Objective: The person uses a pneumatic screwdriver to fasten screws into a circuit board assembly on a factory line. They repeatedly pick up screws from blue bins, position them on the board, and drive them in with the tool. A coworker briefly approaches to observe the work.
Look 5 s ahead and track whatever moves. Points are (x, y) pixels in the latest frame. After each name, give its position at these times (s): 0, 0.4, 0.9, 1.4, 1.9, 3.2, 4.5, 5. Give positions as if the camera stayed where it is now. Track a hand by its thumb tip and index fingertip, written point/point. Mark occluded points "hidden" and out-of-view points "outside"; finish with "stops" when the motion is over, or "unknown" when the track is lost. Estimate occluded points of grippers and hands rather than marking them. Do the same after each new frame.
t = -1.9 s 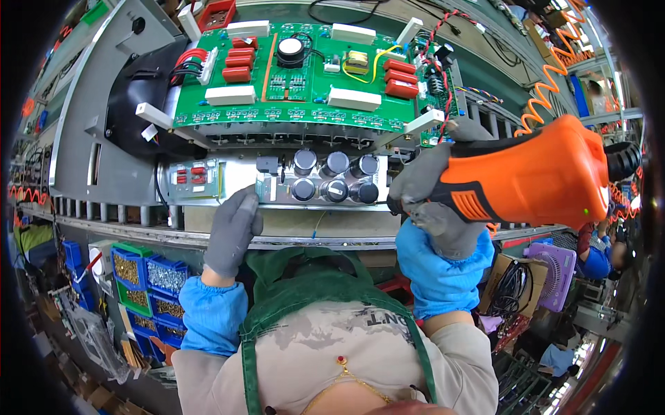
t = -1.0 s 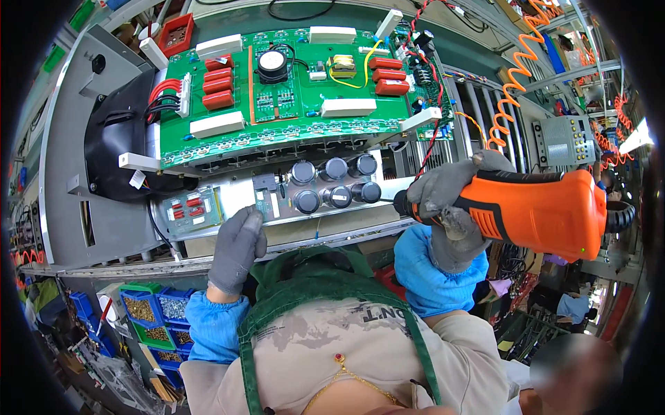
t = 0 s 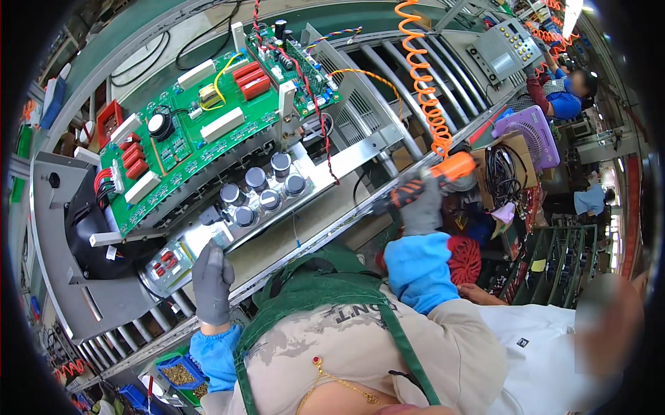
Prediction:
orange and black power screwdriver: (428, 183) (356, 206) (337, 203) (329, 197) (329, 197) hidden hidden hidden
left hand: (216, 249)/(227, 255) (217, 256)/(226, 246) (221, 260)/(221, 245) (224, 260)/(220, 243) (227, 262)/(220, 242) (279, 304)/(267, 298) (190, 382)/(186, 373) (252, 325)/(252, 317)
right hand: (422, 172)/(422, 174) (349, 196)/(350, 196) (330, 211)/(333, 198) (333, 198)/(330, 197) (335, 199)/(333, 199) (323, 184)/(324, 183) (276, 218)/(277, 214) (253, 254)/(252, 251)

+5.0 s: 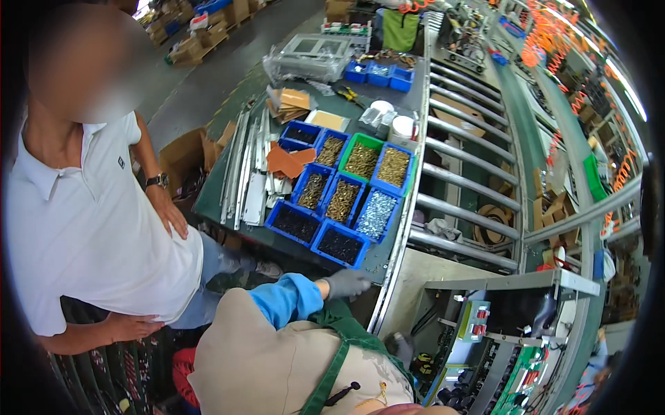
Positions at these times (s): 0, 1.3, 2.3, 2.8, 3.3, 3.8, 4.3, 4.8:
yellow-handled needle-nose pliers: (350, 96) (350, 96) (350, 96) (338, 101) (320, 73) (354, 150) (303, 249) (350, 275)
left hand: (368, 286)/(368, 288) (362, 269)/(363, 259) (347, 105)/(344, 97) (329, 111)/(326, 111) (309, 85)/(311, 87) (322, 168)/(349, 156) (305, 238)/(322, 231) (332, 288)/(355, 264)
right hand: (400, 334)/(400, 331) (410, 338)/(411, 330) (402, 323)/(402, 326) (404, 319)/(403, 323) (392, 306)/(396, 307) (380, 313)/(383, 307) (408, 298)/(460, 257) (454, 379)/(499, 356)

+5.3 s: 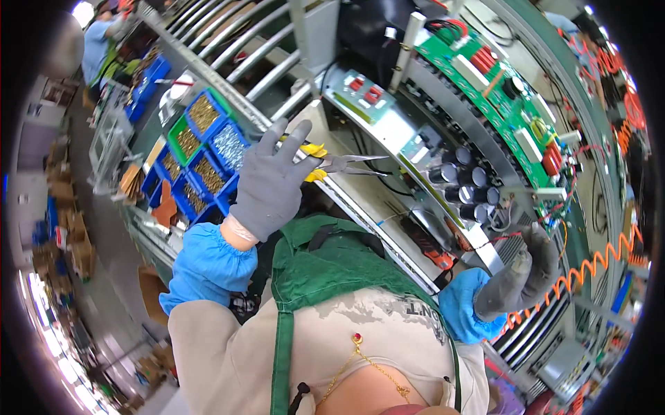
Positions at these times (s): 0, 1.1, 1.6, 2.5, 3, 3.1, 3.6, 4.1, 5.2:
yellow-handled needle-nose pliers: (329, 163) (352, 132) (359, 152) (362, 156) (362, 154) (361, 154) (359, 153) (353, 152) (356, 148)
left hand: (291, 180)/(310, 159) (317, 145)/(335, 133) (321, 173)/(330, 162) (321, 169)/(325, 147) (315, 171)/(327, 145) (316, 172)/(328, 147) (312, 177)/(326, 156) (324, 176)/(335, 152) (312, 172)/(330, 152)
right hand: (523, 257)/(547, 238) (389, 217)/(393, 201) (374, 210)/(375, 190) (348, 147)/(333, 131) (355, 139)/(331, 126) (349, 145)/(332, 127) (338, 157)/(327, 134) (347, 158)/(332, 133) (338, 157)/(329, 128)

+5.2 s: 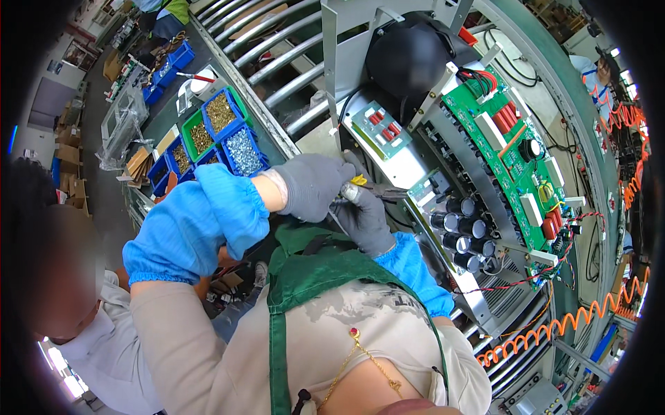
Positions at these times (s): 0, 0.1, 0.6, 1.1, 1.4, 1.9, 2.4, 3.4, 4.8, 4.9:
yellow-handled needle-nose pliers: (368, 187) (368, 187) (366, 191) (302, 216) (188, 174) (167, 139) stops
left hand: (321, 199)/(342, 181) (321, 198)/(343, 179) (329, 206)/(346, 181) (295, 205)/(294, 196) (187, 180)/(196, 179) (171, 144)/(171, 147) (173, 130)/(167, 133) (215, 115)/(215, 114) (334, 203)/(334, 197) (343, 207)/(342, 204)
right hand: (349, 189)/(344, 157) (349, 188)/(343, 156) (355, 198)/(344, 167) (351, 217)/(334, 188) (348, 203)/(344, 191) (392, 242)/(390, 246) (386, 235)/(389, 237) (387, 264)/(391, 257) (444, 263)/(441, 261) (448, 254)/(446, 252)

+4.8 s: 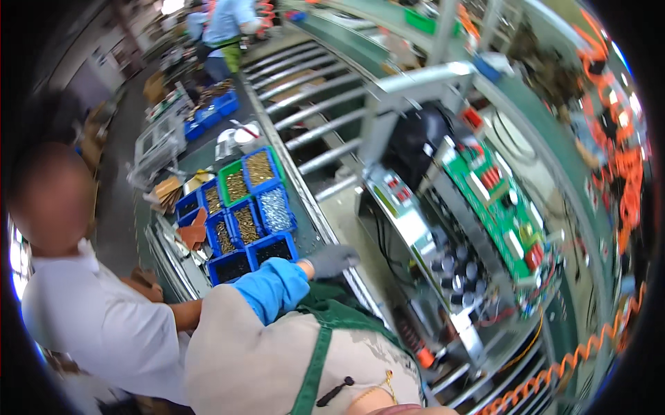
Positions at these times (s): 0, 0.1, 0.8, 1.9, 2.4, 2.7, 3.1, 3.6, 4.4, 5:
orange and black power screwdriver: (412, 340) (412, 340) (426, 356) (472, 321) (469, 243) (492, 243) (493, 246) (490, 242) (492, 216) (465, 186)
small brass screw: hidden hidden hidden hidden (390, 243) (396, 240) (399, 241) (396, 240) (414, 231) (408, 222)
left hand: (357, 263)/(357, 259) (364, 268)/(362, 265) (423, 272)/(423, 273) (375, 244)/(382, 248) (377, 234)/(389, 240) (384, 232)/(395, 239) (389, 232)/(397, 244) (389, 230)/(399, 245) (408, 261)/(418, 227) (412, 257)/(424, 226)
right hand: (447, 331)/(443, 329) (451, 321)/(449, 320) (489, 277)/(516, 246) (526, 299)/(555, 234) (538, 286)/(565, 219) (541, 286)/(560, 229) (534, 291)/(564, 234) (529, 284)/(559, 232) (517, 242)/(530, 224) (481, 212)/(515, 189)

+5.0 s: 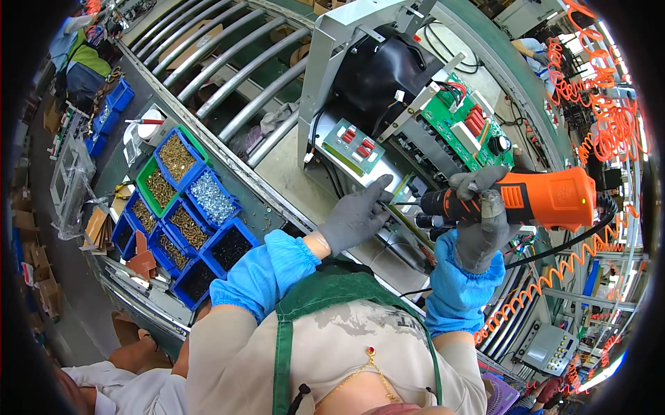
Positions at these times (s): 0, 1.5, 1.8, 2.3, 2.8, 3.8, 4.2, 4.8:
orange and black power screwdriver: (509, 200) (498, 176) (500, 188) (500, 189) (503, 193) (495, 193) (495, 194) (552, 215)
left hand: (385, 215)/(389, 178) (387, 212)/(396, 193) (391, 217)/(397, 195) (268, 186)/(264, 175) (184, 164)/(181, 162) (178, 161)/(177, 160) (178, 161)/(177, 160) (197, 152)/(229, 144)
right hand: (489, 188)/(518, 149) (462, 191)/(477, 131) (464, 197)/(485, 140) (475, 210)/(467, 180) (479, 214)/(490, 151) (469, 203)/(494, 139) (471, 201)/(496, 139) (554, 229)/(568, 148)

